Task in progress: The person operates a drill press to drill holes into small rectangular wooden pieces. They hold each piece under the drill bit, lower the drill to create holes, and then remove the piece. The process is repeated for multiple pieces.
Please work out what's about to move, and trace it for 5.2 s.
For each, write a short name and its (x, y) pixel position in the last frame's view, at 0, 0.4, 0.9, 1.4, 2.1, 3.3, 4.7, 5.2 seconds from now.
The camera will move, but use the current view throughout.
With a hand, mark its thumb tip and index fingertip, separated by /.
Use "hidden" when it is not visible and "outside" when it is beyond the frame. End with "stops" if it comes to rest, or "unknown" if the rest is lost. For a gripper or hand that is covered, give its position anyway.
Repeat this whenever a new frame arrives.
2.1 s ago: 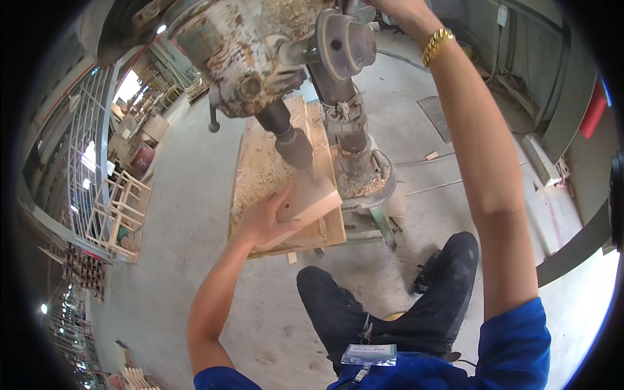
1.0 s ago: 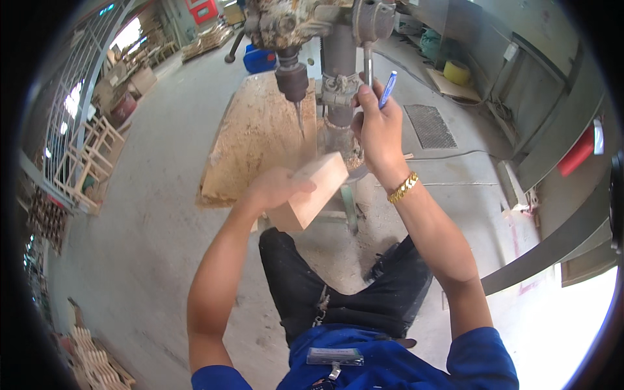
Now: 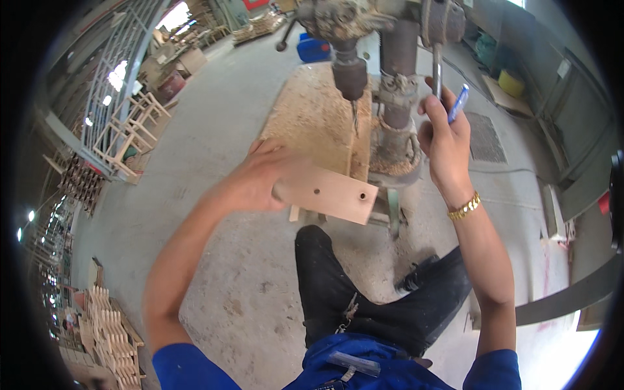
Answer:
rectangular wooden block with holes: (322, 193) (302, 167) (301, 169) (298, 176) (301, 180) (293, 167) (347, 200) (350, 185)
blue pen: (457, 103) (455, 108) (459, 109) (461, 111) (467, 111) (463, 112) stops
left hand: (283, 201)/(310, 158) (290, 163)/(278, 138) (282, 182)/(278, 174) (242, 170)/(242, 167) (273, 171)/(299, 140) (265, 179)/(261, 176) (352, 247)/(333, 197) (362, 221)/(337, 180)

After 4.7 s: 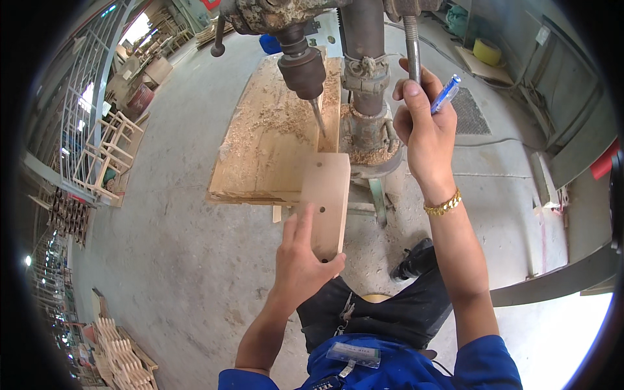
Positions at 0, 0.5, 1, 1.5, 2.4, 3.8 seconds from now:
rectangular wooden block with holes: (325, 207) (327, 188) (322, 207) (274, 217) (310, 230) (320, 199)
left hand: (337, 256)/(309, 205) (344, 225)/(313, 184) (327, 250)/(306, 203) (257, 282)/(241, 228) (302, 242)/(312, 215) (345, 206)/(330, 198)

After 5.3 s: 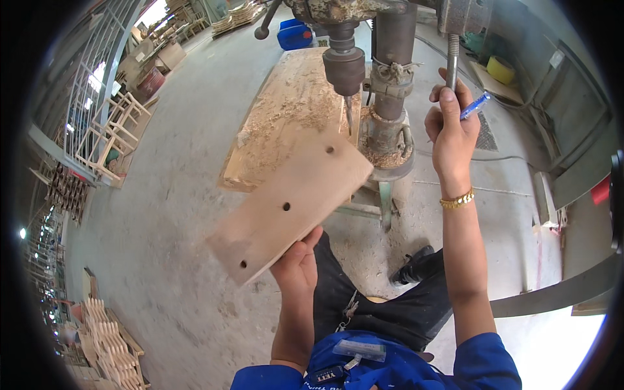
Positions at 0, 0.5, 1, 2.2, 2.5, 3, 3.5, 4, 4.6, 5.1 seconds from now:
rectangular wooden block with holes: (290, 205) (307, 206) (294, 194) (307, 201) (316, 204) (346, 234) (343, 221) (341, 212) stops
left hand: (298, 242)/(275, 208) (312, 238)/(299, 212) (269, 228)/(273, 193) (327, 218)/(297, 188) (334, 223)/(311, 197) (334, 214)/(376, 204) (332, 211)/(367, 200) (344, 235)/(326, 196) (352, 242)/(336, 212) (297, 252)/(319, 216)

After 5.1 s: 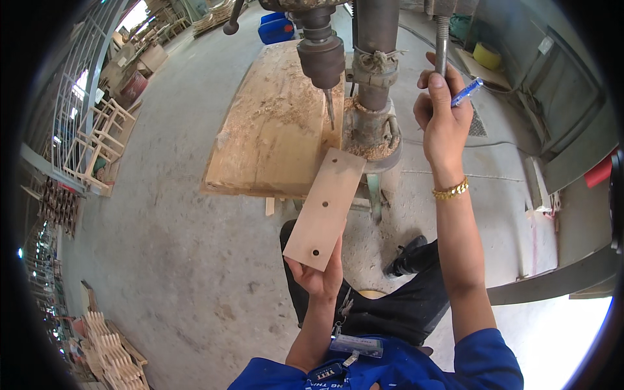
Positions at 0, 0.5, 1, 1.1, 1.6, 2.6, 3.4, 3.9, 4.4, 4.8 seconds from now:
rectangular wooden block with holes: (325, 208) (335, 177) (334, 178) (336, 177) (339, 178) hidden (340, 181) (287, 204) (266, 165) (262, 166)
left hand: (286, 255)/(306, 215) (309, 216)/(318, 186) (300, 212)/(314, 190) (305, 215)/(316, 195) (299, 213)/(325, 197) unknown

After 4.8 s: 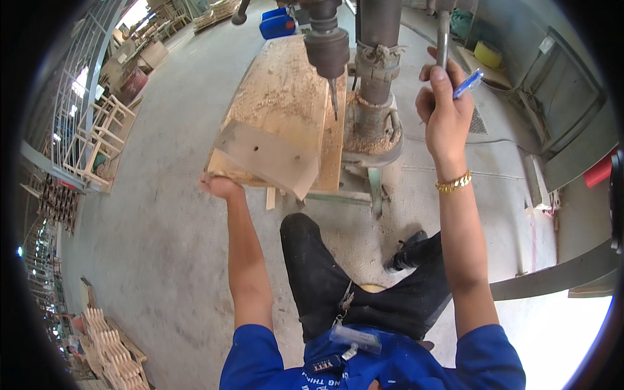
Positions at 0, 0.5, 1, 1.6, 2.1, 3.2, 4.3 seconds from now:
rectangular wooden block with holes: (265, 158) (275, 154) (333, 190) (332, 155) (336, 151) (257, 154) (318, 183)
blue pen: (467, 84) (465, 85) (460, 85) (454, 70) (465, 66) (465, 79) (469, 80)
metal drill press feed handle: (443, 41) (442, 42) (437, 44) (431, 35) (445, 36) (443, 48) (447, 43)
left hand: (202, 173)/(206, 166) (235, 175)/(262, 130) (339, 202)/(305, 175) (347, 161)/(311, 145) (358, 162)/(315, 142) (198, 156)/(208, 147) (327, 203)/(294, 164)
right hand: (440, 66)/(430, 51) (438, 68)/(428, 52) (435, 69)/(426, 52) (426, 61)/(419, 49) (436, 57)/(428, 50) (434, 67)/(427, 60) (439, 63)/(430, 55)

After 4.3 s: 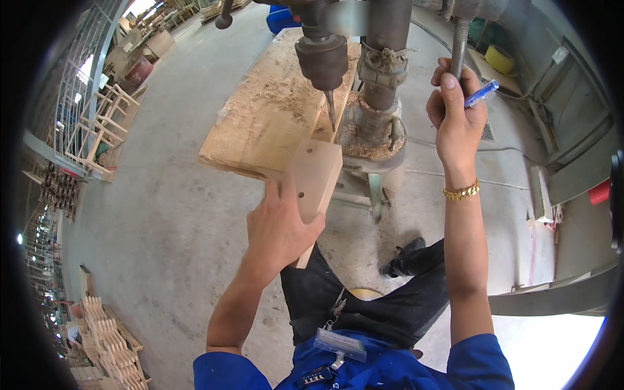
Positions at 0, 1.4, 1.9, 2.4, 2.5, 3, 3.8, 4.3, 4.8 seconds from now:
rectangular wooden block with holes: (310, 195) (284, 206) (245, 133) (245, 133) (245, 133) (318, 221) (319, 180) stops
blue pen: (481, 94) (487, 104) (477, 95) (481, 95) (483, 99) (472, 87) (489, 39) (501, 26) hidden
metal drill press feed handle: (458, 50) (466, 56) (455, 51) (460, 49) (463, 54) (450, 46) (473, 30) (469, 27) hidden
left hand: (319, 217)/(286, 173) (287, 224)/(260, 183) (209, 109)/(206, 111) (195, 141)/(199, 152) (205, 124)/(203, 129) (321, 249)/(291, 195) (330, 206)/(303, 165) (330, 201)/(304, 159) (331, 202)/(303, 159)
right hand: (448, 73)/(438, 61) (450, 84)/(441, 79) (443, 78)/(433, 72) (444, 77)/(436, 67) (446, 78)/(439, 71) (440, 71)/(432, 62) (462, 38)/(454, 29) (471, 20)/(466, 26) (501, 2)/(491, 10)

